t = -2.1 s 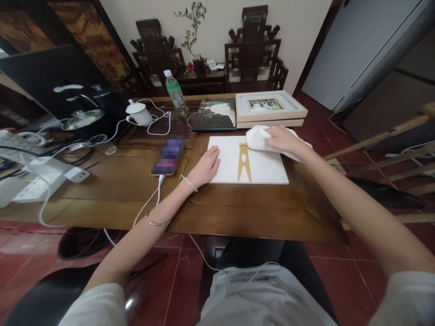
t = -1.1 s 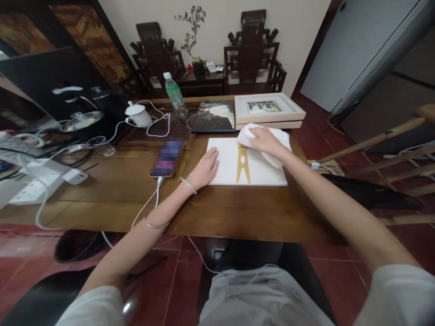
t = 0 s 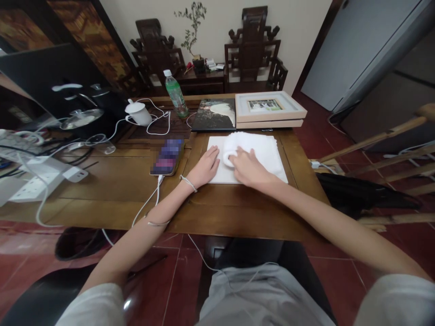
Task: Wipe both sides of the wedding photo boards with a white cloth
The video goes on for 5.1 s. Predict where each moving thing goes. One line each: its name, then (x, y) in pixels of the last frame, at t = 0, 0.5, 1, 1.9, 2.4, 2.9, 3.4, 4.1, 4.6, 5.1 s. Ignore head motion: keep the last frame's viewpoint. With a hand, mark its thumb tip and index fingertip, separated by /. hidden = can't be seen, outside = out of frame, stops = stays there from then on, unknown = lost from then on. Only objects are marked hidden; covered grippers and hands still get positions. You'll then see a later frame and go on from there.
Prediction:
white cloth: (251, 152) (249, 158) (236, 160) (236, 133) (287, 166) (272, 135) (288, 174) (270, 156) (264, 147) (256, 174)
left hand: (219, 160)/(222, 151) (219, 160)/(222, 151) (208, 144)/(213, 140) (220, 160)/(222, 152) stops
right hand: (240, 166)/(229, 163) (242, 163)/(234, 164) (229, 177)/(221, 180) (224, 137)/(220, 136) (285, 180)/(276, 183) (268, 142)/(263, 145) (289, 186)/(285, 191) (262, 168)/(252, 170) (254, 154)/(245, 156) (248, 194)/(232, 196)

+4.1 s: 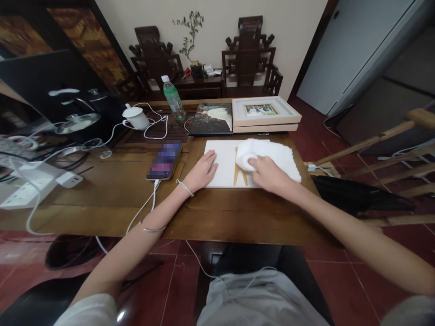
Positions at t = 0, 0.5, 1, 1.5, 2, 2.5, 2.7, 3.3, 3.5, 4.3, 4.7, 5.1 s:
white cloth: (266, 159) (260, 151) (252, 177) (250, 143) (253, 180) (237, 147) (231, 166) (229, 139) (225, 138) (286, 178) (268, 139) (280, 164)
left hand: (216, 164)/(219, 155) (216, 164)/(219, 155) (217, 164)/(220, 155) (217, 164)/(218, 153) (216, 163)/(219, 154) (212, 155)/(216, 146) (208, 147)/(211, 142) (217, 164)/(221, 157) stops
right hand: (259, 172)/(248, 173) (251, 157)/(242, 159) (245, 197)/(229, 199) (242, 151)/(234, 152) (246, 196)/(234, 199) (225, 158)/(218, 158) (230, 184)/(223, 190) (215, 146)/(212, 146) (215, 144)/(210, 144) (289, 196)/(279, 202) (265, 144)/(261, 148) (281, 174)/(277, 179)

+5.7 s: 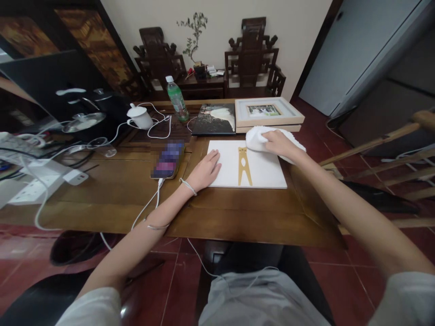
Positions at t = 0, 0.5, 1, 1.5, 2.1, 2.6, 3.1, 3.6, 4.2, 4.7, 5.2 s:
white cloth: (271, 140) (291, 183) (264, 145) (255, 181) (250, 155) (250, 161) (232, 162) (249, 142) (270, 139) (287, 174) (271, 141)
left hand: (220, 164)/(222, 155) (220, 164)/(222, 155) (219, 164)/(222, 154) (219, 163)/(223, 154) (219, 164)/(222, 154) (219, 164)/(222, 154) (201, 143)/(210, 140) (219, 162)/(222, 154) stops
right hand: (268, 146)/(266, 148) (293, 200)/(288, 207) (256, 149)/(250, 151) (248, 198)/(237, 202) (239, 166)/(230, 166) (243, 169)/(235, 172) (227, 178)/(220, 185) (235, 148)/(232, 150) (263, 142)/(258, 145) (290, 188)/(288, 193) (266, 148)/(263, 150)

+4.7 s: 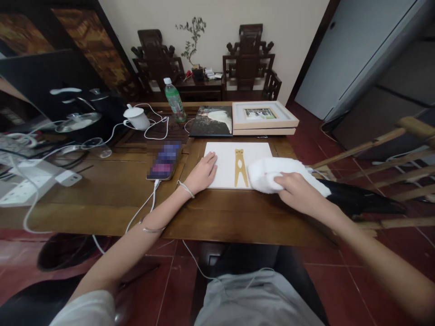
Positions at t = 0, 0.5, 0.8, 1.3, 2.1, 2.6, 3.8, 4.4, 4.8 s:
white cloth: (282, 176) (267, 143) (279, 178) (265, 144) (273, 165) (252, 159) (251, 184) (242, 154) (245, 171)
right hand: (285, 190)/(283, 194) (262, 150)/(259, 152) (280, 190)/(276, 194) (261, 143)/(257, 146) (272, 168)/(274, 168) (244, 172)/(235, 175) (240, 202)/(231, 206) (232, 169)/(222, 169) (237, 182)/(229, 185)

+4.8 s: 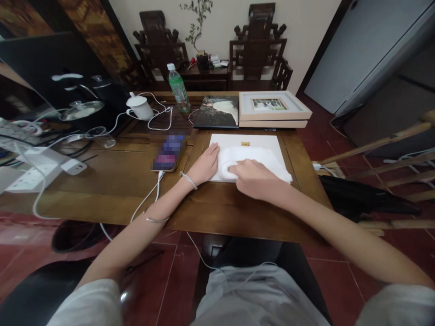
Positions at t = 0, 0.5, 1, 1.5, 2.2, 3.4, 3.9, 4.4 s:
white cloth: (251, 165) (236, 152) (255, 140) (244, 132) (293, 175) (273, 141) (254, 166) (257, 140)
left hand: (219, 158)/(223, 148) (203, 137)/(214, 132) (220, 155)/(224, 148) (223, 159)/(226, 153) (223, 160)/(225, 150) (223, 160)/(226, 151) (218, 156)/(224, 147) (221, 156)/(225, 149)
right hand: (243, 176)/(234, 179) (226, 168)/(218, 172) (237, 145)/(234, 148) (230, 134)/(226, 134) (293, 187)/(290, 191) (270, 141)/(267, 143) (243, 183)/(230, 185) (246, 150)/(237, 150)

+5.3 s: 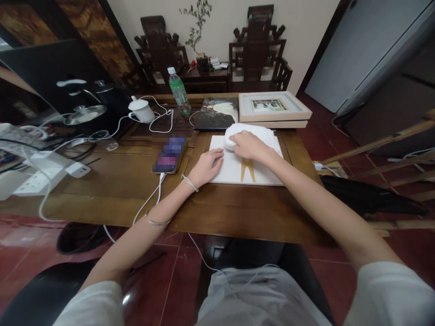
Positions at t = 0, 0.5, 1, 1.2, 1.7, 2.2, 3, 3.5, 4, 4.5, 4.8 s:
white cloth: (252, 140) (260, 134) (291, 177) (288, 175) (278, 138) (287, 170) (291, 179) (275, 141) (287, 174) (272, 141) (257, 148)
right hand: (237, 146)/(233, 148) (250, 136)/(246, 138) (294, 192)/(289, 199) (292, 185)/(292, 189) (273, 152)/(268, 153) (290, 184)/(289, 187) (291, 195)/(289, 200) (273, 148)/(274, 148) (288, 192)/(286, 197) (266, 145)/(265, 144) (249, 160)/(239, 161)

